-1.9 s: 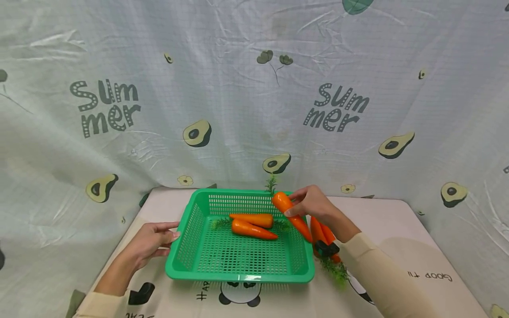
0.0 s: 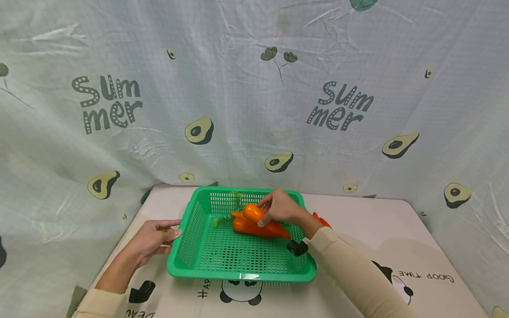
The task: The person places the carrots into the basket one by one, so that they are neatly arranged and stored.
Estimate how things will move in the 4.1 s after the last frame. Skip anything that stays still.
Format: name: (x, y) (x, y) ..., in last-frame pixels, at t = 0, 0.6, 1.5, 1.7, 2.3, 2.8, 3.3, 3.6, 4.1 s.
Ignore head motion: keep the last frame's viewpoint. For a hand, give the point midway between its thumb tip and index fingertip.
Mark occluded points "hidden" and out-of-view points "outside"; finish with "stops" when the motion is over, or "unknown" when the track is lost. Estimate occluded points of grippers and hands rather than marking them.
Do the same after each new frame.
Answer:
orange carrot with green leaves: (265, 221) (258, 227) (257, 234) (256, 235) (255, 237) (254, 240) stops
right hand: (253, 217) (249, 223) (245, 231) (245, 233) (245, 235) (246, 236) (255, 218) (271, 207) (297, 206)

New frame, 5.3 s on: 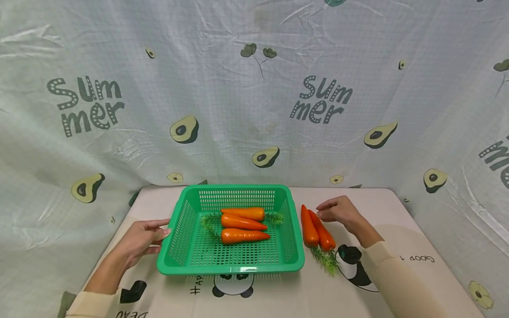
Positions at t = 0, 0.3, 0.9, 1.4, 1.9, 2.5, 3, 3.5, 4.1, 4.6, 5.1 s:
red-orange carrot with green leaves: (323, 232) (323, 232) (323, 232) (322, 233) (324, 229) (327, 218) (327, 206) (321, 198) (303, 197) (290, 199) (282, 201)
right hand: (313, 212) (317, 214) (318, 221) (316, 227) (319, 225) (321, 214) (322, 202) (316, 194) (297, 194) (285, 196) (277, 198)

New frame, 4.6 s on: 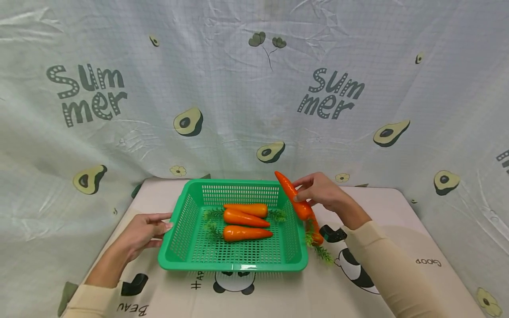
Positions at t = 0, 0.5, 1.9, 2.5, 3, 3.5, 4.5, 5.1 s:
red-orange carrot with green leaves: (295, 198) (286, 200) (264, 211) (254, 217) (254, 227) (254, 235) (253, 241) (250, 242)
right hand: (289, 194) (281, 196) (257, 208) (249, 215) (248, 225) (247, 234) (247, 240) (250, 242)

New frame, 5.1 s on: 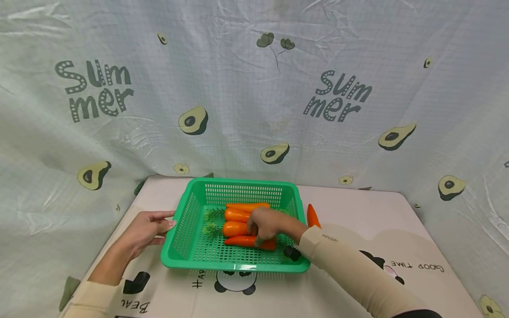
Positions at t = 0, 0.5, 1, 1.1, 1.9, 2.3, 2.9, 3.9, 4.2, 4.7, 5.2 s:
orange carrot with green leaves: (313, 219) (313, 219) (313, 219) (313, 219) (313, 219) (313, 219) (313, 219) (324, 225) (324, 225) (327, 216) (330, 208)
right hand: (253, 242) (254, 241) (257, 218) (259, 215) (283, 200) (295, 196) (307, 204) (311, 223) (309, 225) (312, 217) (314, 208)

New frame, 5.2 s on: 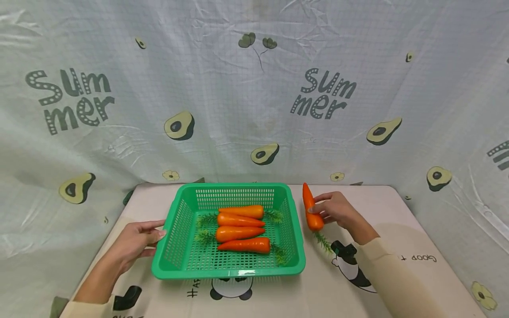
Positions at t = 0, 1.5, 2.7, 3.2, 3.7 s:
orange carrot with green leaves: (312, 209) (296, 205) (276, 214) (266, 218) hidden
right hand: (307, 207) (291, 202) (270, 213) (260, 218) unknown

